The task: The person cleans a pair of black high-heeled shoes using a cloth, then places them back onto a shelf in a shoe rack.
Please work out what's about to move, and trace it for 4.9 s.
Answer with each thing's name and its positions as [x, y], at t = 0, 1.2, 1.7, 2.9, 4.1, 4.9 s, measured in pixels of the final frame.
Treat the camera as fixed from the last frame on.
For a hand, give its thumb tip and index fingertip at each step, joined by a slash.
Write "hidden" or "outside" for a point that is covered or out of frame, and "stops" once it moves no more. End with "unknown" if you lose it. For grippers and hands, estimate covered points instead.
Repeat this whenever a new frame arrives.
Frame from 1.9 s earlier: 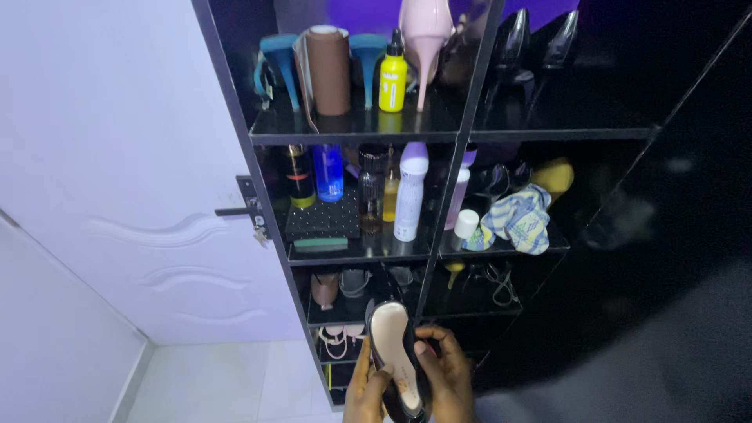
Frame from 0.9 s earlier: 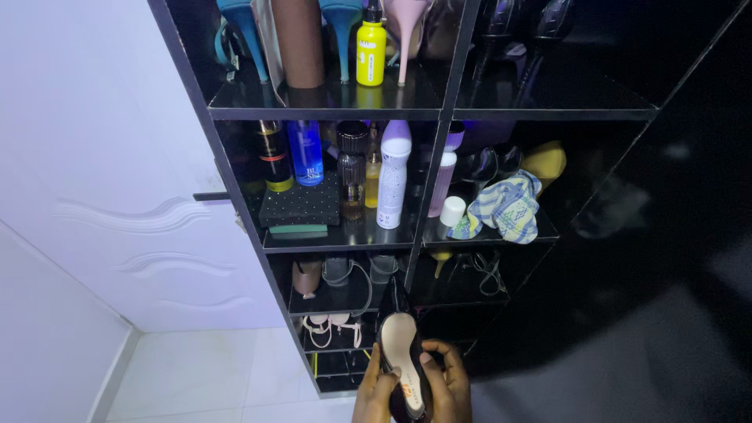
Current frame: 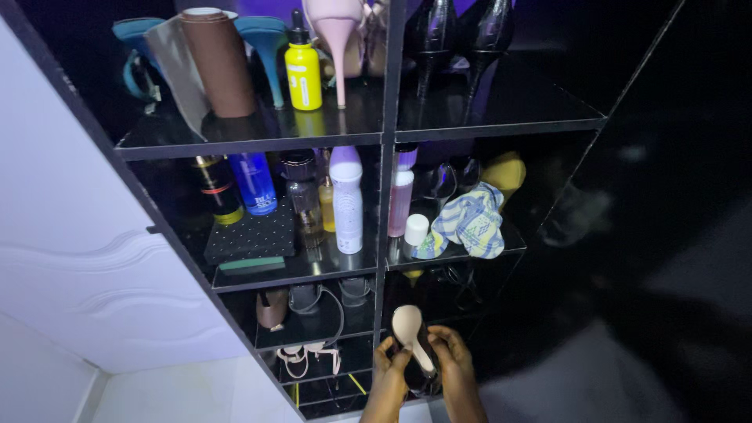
black high-heeled shoe with beige insole: [412, 337] [405, 283] [410, 283] [429, 289] stops
left hand: [407, 346]/[393, 341] [421, 304]/[407, 297] [424, 300]/[400, 297] [402, 292]/[405, 289] [427, 201]/[436, 204] [416, 174]/[426, 179]
right hand: [433, 336]/[429, 329] [424, 292]/[418, 291] [435, 291]/[425, 296] [471, 280]/[461, 279] [470, 195]/[461, 193] [439, 167]/[458, 150]

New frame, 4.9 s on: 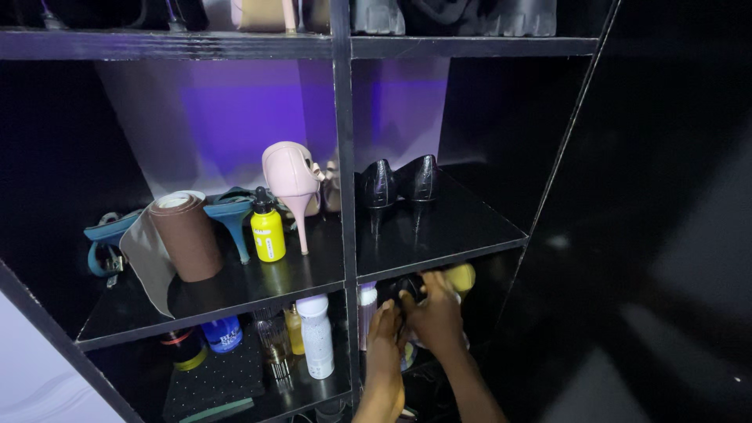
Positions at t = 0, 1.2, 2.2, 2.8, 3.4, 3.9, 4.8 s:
black high-heeled shoe with beige insole: [404, 291] [402, 299] [416, 309] [412, 337] [407, 339] [407, 342] [425, 378]
left hand: [384, 306]/[394, 301] [381, 310]/[387, 303] [389, 313]/[395, 304] [400, 321]/[425, 322] [400, 335]/[426, 339] [402, 336]/[423, 338] [424, 401]/[413, 371]
right hand: [403, 292]/[418, 274] [396, 302]/[414, 276] [425, 334]/[449, 309] [420, 391]/[446, 354] [439, 355]/[448, 306] [464, 321]/[474, 306] [459, 330]/[478, 306]

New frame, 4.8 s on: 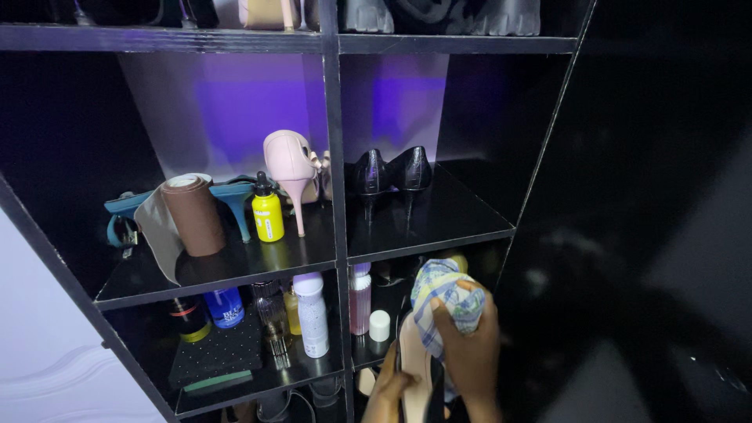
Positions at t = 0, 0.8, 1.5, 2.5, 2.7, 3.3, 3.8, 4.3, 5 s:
black high-heeled shoe with beige insole: [415, 362] [404, 382] [424, 361] [401, 316] [392, 314] [405, 324] [416, 329] [387, 340] [409, 359]
blue, white and yellow checked cloth: [447, 300] [392, 320] [472, 298] [441, 357] [442, 365] [488, 353] [520, 346] [450, 347] [493, 346]
left hand: [411, 378]/[401, 350] [424, 403]/[386, 338] [416, 409]/[395, 339] [384, 322]/[370, 293] [379, 316]/[359, 289] [371, 317]/[399, 298] [424, 331]/[420, 314] [427, 357]/[404, 331] [386, 354]/[402, 332]
right hand: [437, 302]/[457, 283] [384, 348]/[386, 312] [474, 292]/[489, 279] [453, 375]/[458, 359] [451, 380]/[458, 367] [483, 367]/[496, 354] [502, 369]/[538, 357] [443, 390]/[467, 367] [520, 365]/[512, 347]

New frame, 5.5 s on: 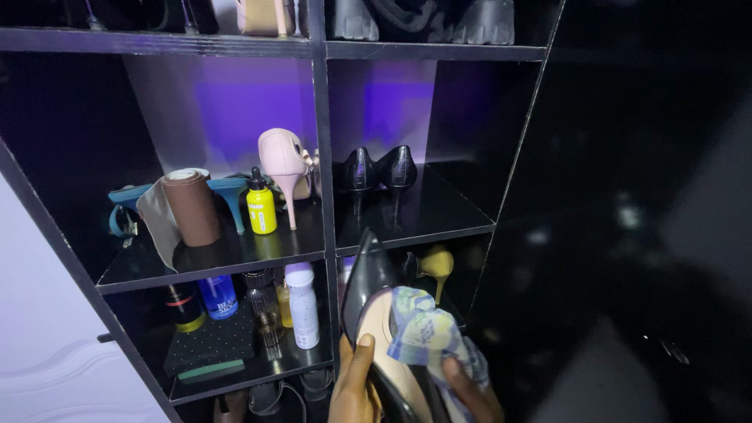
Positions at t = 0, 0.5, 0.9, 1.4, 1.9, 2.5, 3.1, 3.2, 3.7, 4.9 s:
black high-heeled shoe with beige insole: [382, 335] [388, 330] [393, 309] [395, 269] [398, 245] [399, 242] [400, 224] [401, 225] [403, 225] [408, 247]
blue, white and yellow checked cloth: [432, 341] [463, 315] [472, 226] [448, 209] [442, 203] [441, 206] [429, 164] [423, 159] [434, 194] [452, 253]
left hand: [362, 333]/[367, 316] [363, 331]/[377, 309] [365, 309]/[384, 293] [375, 265]/[417, 273] [373, 236]/[416, 239] [373, 226]/[416, 226] [375, 211]/[414, 214] [377, 210]/[416, 216] [379, 211]/[418, 221] [384, 229]/[423, 238]
right hand: [452, 351]/[443, 341] [478, 319]/[470, 310] [489, 204]/[488, 193] [454, 182]/[454, 186] [447, 184]/[451, 185] [443, 180]/[460, 166] [429, 149]/[443, 128] [421, 152]/[430, 131] [409, 170]/[412, 154] [436, 227]/[445, 207]

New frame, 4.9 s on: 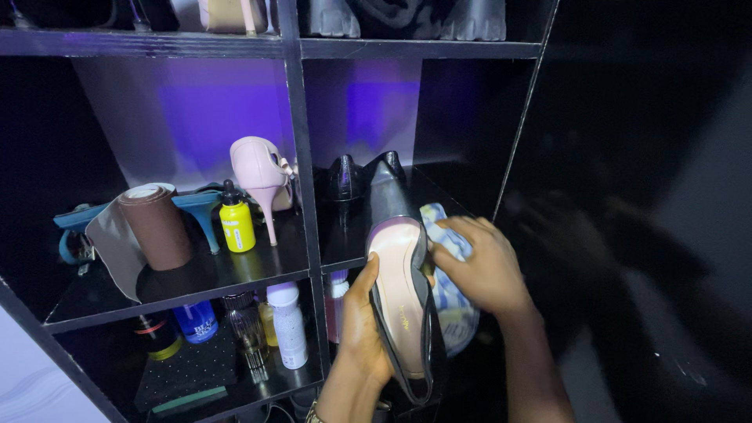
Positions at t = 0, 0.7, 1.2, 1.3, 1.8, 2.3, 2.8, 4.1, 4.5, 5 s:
black high-heeled shoe with beige insole: [399, 273] [404, 325] [397, 327] [397, 323] [404, 324] [433, 327] [495, 287] [440, 175] [438, 168] [437, 166]
blue, white and yellow checked cloth: [449, 276] [450, 324] [445, 356] [438, 368] outside [425, 389] [435, 376] [457, 328] [454, 315] [452, 313]
left hand: [372, 253]/[417, 262] [378, 307]/[418, 308] [366, 307]/[406, 299] [365, 304]/[406, 296] [373, 298]/[416, 299] [363, 288]/[421, 297] [399, 305]/[401, 309] [436, 266]/[425, 200] stops
right hand: [430, 248]/[439, 224] [432, 318]/[433, 303] [473, 400]/[434, 327] [451, 381]/[433, 327] [395, 407]/[434, 328] [458, 369]/[473, 310] [513, 336]/[529, 287] [431, 171]/[450, 157] [425, 163]/[441, 171] [426, 159]/[435, 166]

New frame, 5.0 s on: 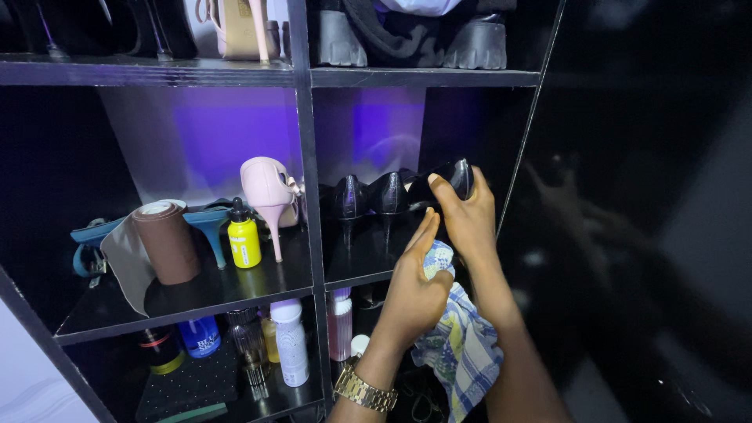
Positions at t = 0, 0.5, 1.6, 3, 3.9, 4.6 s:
blue, white and yellow checked cloth: [457, 329] [455, 330] [445, 333] [408, 306] [404, 346] [394, 380]
left hand: [442, 277]/[431, 215] [436, 276]/[425, 220] [427, 280]/[414, 225] [414, 286]/[379, 243] [378, 287]/[381, 260] [387, 347]/[377, 316]
right hand: [432, 178]/[441, 185] [421, 174]/[435, 180] [435, 209]/[470, 190] [429, 273]/[413, 261] [430, 304]/[409, 276] [390, 346]/[386, 321]

